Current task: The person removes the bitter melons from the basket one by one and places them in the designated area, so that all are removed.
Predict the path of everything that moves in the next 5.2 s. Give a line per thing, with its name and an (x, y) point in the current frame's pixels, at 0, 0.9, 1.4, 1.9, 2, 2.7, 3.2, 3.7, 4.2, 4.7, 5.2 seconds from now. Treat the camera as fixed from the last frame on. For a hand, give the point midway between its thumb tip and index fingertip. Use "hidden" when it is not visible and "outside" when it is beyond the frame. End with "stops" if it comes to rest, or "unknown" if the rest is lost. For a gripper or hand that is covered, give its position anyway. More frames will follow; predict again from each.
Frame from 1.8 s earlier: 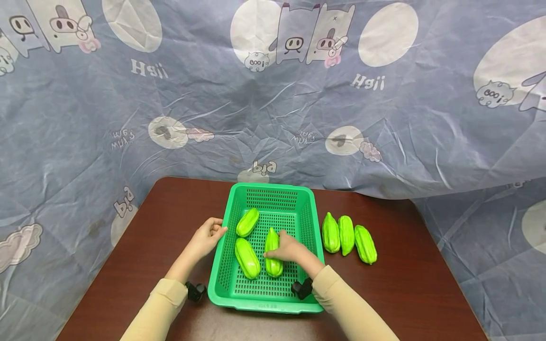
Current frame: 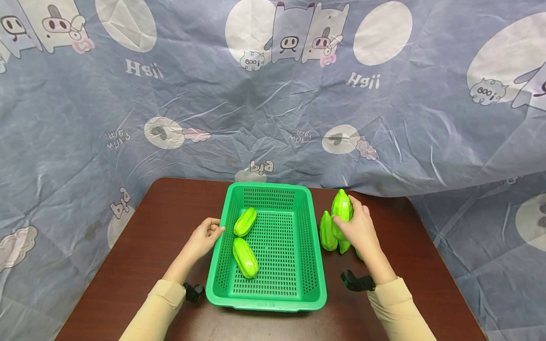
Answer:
green bitter melon: (342, 214) (340, 260) (336, 273) (336, 276) (336, 277) (336, 276) (337, 272) stops
right hand: (349, 207) (347, 251) (343, 263) (341, 266) (341, 267) (344, 262) (326, 229) (289, 220) (259, 232) (247, 248) (246, 252)

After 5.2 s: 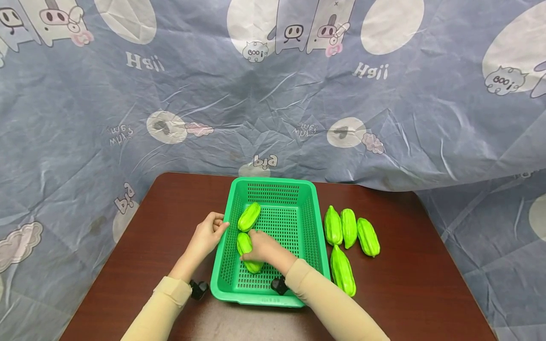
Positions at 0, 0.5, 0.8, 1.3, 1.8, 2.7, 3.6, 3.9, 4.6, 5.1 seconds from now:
green bitter melon: (249, 253) (249, 253) (250, 251) (259, 240) (283, 220) (345, 218) (360, 256) (363, 265) (362, 275) (362, 275)
right hand: (250, 248) (251, 249) (251, 246) (262, 234) (287, 213) (351, 209) (367, 248) (369, 256) (368, 265) (369, 266)

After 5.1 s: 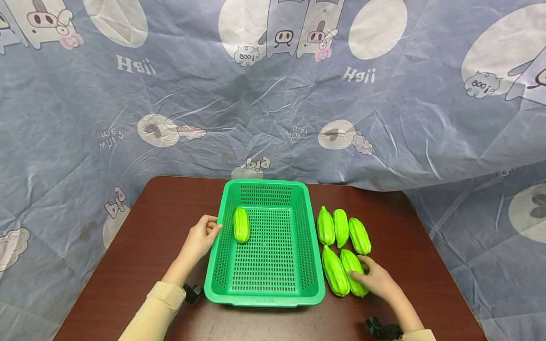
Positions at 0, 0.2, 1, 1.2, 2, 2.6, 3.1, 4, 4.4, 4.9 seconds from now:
green bitter melon: (241, 224) (241, 224) (241, 224) (241, 224) (241, 224) (241, 224) (243, 224) (242, 224) (247, 215) (274, 196)
right hand: (360, 264) (363, 260) (345, 221) (329, 212) (277, 201) (259, 206) (250, 216) (248, 222) (254, 215) (282, 195)

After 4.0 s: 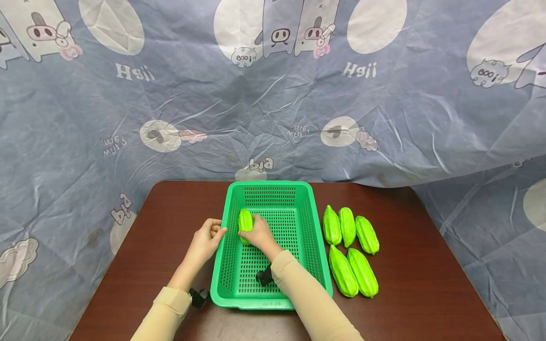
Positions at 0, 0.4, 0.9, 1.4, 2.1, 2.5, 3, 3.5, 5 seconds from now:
green bitter melon: (246, 226) (250, 218) (275, 197) (315, 197) (364, 219) (373, 233) (382, 250) (386, 265) (382, 279)
right hand: (252, 224) (257, 216) (284, 196) (325, 195) (373, 215) (385, 232) (393, 249) (396, 264) (393, 276)

